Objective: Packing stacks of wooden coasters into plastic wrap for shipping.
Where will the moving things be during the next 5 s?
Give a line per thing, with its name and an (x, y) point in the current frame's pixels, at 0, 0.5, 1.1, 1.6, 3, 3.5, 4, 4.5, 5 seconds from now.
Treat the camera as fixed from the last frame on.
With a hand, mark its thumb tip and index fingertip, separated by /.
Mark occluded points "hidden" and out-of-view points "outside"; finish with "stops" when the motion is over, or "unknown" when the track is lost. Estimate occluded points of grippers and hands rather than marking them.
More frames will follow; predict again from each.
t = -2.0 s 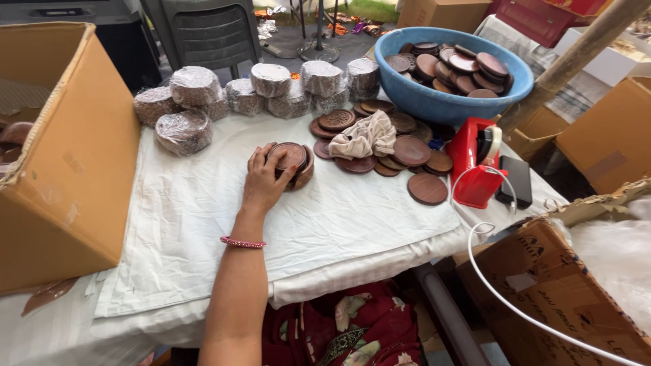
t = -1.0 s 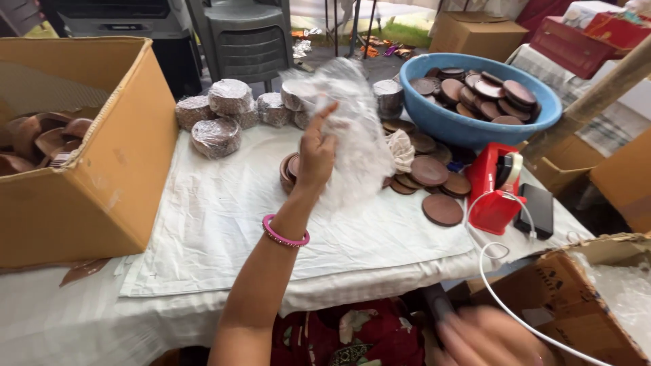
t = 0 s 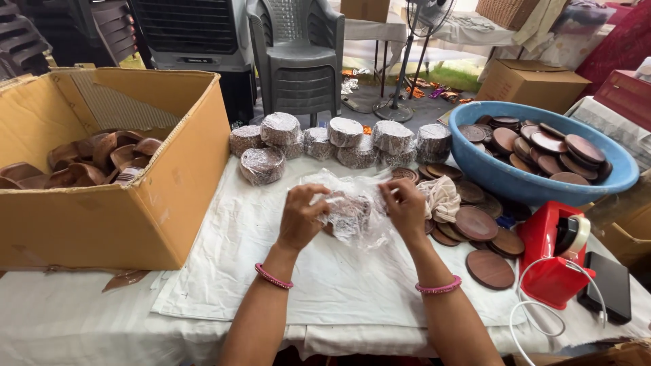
larger clear bubble wrap sheet: (351, 206) (349, 205) (352, 202) (343, 207) (352, 216) (356, 206) (359, 189) (365, 183) (364, 189)
left hand: (322, 207)/(324, 212) (303, 204)/(312, 203) (294, 204)/(303, 212) (298, 205)/(295, 189) (296, 199)/(298, 197) (298, 190)/(298, 185) (295, 188)/(291, 172) (311, 197)/(301, 171) (334, 212)/(281, 160)
right hand: (379, 189)/(383, 187) (389, 187)/(390, 181) (400, 191)/(400, 175) (384, 182)/(399, 168) (402, 187)/(397, 186) (401, 184)/(400, 176) (412, 181)/(425, 164) (397, 186)/(445, 166) (408, 192)/(446, 165)

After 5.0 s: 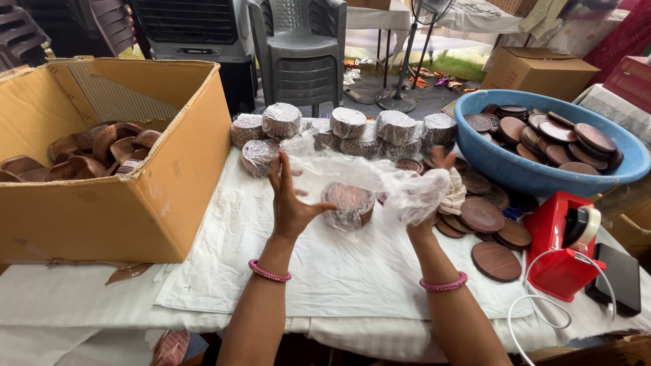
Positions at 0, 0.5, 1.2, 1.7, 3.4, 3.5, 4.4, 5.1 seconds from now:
larger clear bubble wrap sheet: (366, 181) (359, 201) hidden hidden hidden hidden hidden hidden
clear bubble wrap sheet: hidden hidden hidden hidden (391, 194) (376, 186) (334, 182) (311, 205)
left hand: (336, 205)/(281, 152) (340, 205)/(343, 197) (331, 191)/(322, 173) (323, 193)/(319, 177) (368, 183)/(379, 178) (345, 175)/(359, 172) (268, 179)/(308, 171) (290, 191)/(286, 173)
right hand: (412, 184)/(451, 156) (346, 232)/(360, 195) unknown

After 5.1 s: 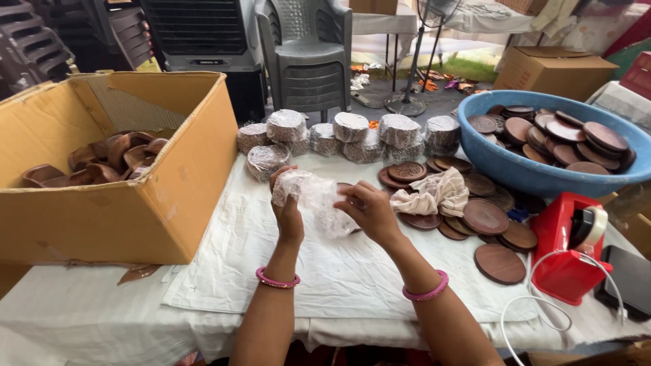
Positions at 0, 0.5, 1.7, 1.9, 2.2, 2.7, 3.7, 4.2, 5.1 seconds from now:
clear bubble wrap sheet: (315, 201) (343, 197) (350, 194) (348, 190) (356, 189) (349, 194) (350, 206) (344, 199) (346, 205)
left hand: (295, 188)/(291, 171) (293, 186)/(306, 187) (298, 175)/(297, 176) (303, 179)/(309, 172) (311, 187)/(302, 177) (342, 190)/(333, 181) (316, 183)/(319, 183) (308, 186)/(311, 169) (305, 190)/(302, 182)
right hand: (336, 204)/(341, 187) (388, 167)/(388, 169) (383, 175)/(375, 162) (375, 182)/(376, 161) (376, 176)/(385, 164) (365, 185)/(373, 176) (390, 172)/(383, 186) (380, 180)/(378, 169) (386, 177)/(383, 181)

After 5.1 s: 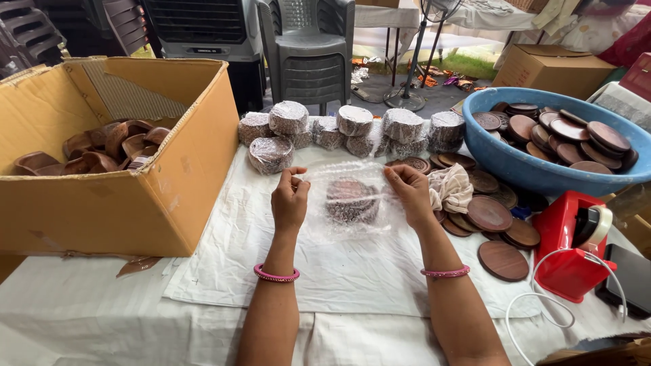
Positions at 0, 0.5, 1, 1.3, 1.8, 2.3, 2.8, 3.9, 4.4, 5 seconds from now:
round wooden coaster: (348, 191) (348, 191) (348, 191) (348, 191) (348, 191) (349, 193) (373, 196) (436, 182) stops
clear bubble wrap sheet: (348, 198) (349, 189) (348, 187) (346, 193) (342, 193) (345, 179) (357, 189) (347, 200) stops
left hand: (306, 183)/(304, 174) (314, 179)/(317, 168) (314, 189)/(309, 161) (325, 183)/(310, 160) (324, 182)/(311, 165) (315, 188)/(319, 178) (327, 198)/(333, 175) (330, 189)/(323, 180) (345, 192)/(333, 165) (356, 231)/(318, 168)
right hand: (389, 171)/(386, 175) (381, 178)/(385, 160) (385, 177)/(391, 173) (378, 180)/(379, 176) (369, 185)/(365, 172) (361, 194)/(369, 174) (349, 210)/(352, 193) (350, 216)/(374, 172) (351, 229)/(373, 171) (372, 180)/(369, 170)

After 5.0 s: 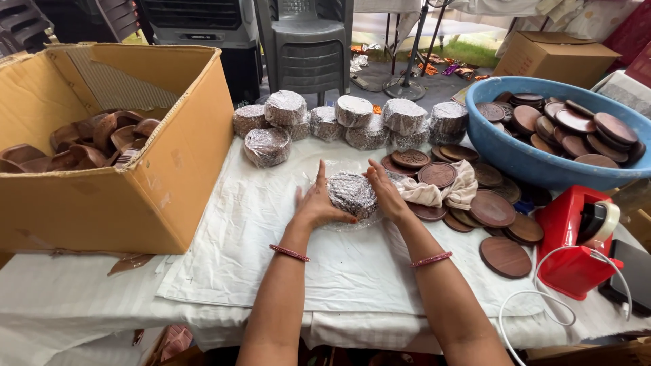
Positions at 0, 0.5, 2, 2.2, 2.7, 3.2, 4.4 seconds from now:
left hand: (356, 222)/(317, 159) (351, 217)/(314, 173) (359, 224)/(328, 166) (361, 222)/(330, 161) (362, 219)/(337, 158) (361, 219)/(335, 160) (365, 142)/(365, 147)
right hand: (372, 171)/(370, 160) (376, 174)/(382, 170) (399, 187)/(403, 180) (386, 172)/(389, 164) (382, 169)/(381, 155) (390, 172)/(385, 161) (381, 167)/(389, 159)

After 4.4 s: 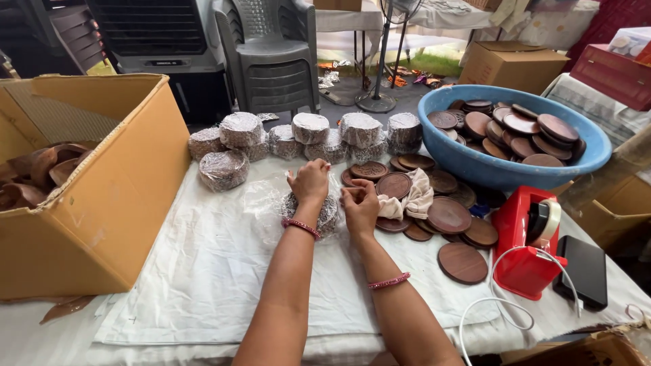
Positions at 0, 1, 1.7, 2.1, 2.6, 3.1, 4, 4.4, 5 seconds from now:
wooden holder with stacked coasters: (310, 212) (310, 212) (318, 214) (325, 214) (325, 213) (320, 201) (321, 217) (322, 217) (320, 221)
clear bubble wrap sheet: (307, 206) (316, 200) (315, 202) (322, 214) (324, 211) (320, 200) (317, 217) (320, 220) (312, 225)
left hand: (326, 164)/(327, 169) (318, 164)/(303, 150) (337, 239)/(302, 173) (327, 247)/(301, 179) (323, 243)/(299, 183) (325, 218)/(289, 189) (312, 214)/(296, 200) (311, 213)/(290, 200) (268, 228)/(256, 203)
right hand: (342, 190)/(350, 181) (344, 190)/(352, 184) (354, 191)/(358, 178) (324, 236)/(340, 178) (334, 244)/(344, 180) (328, 224)/(351, 188) (336, 207)/(351, 219) (345, 223)/(358, 202) (358, 202)/(361, 193)

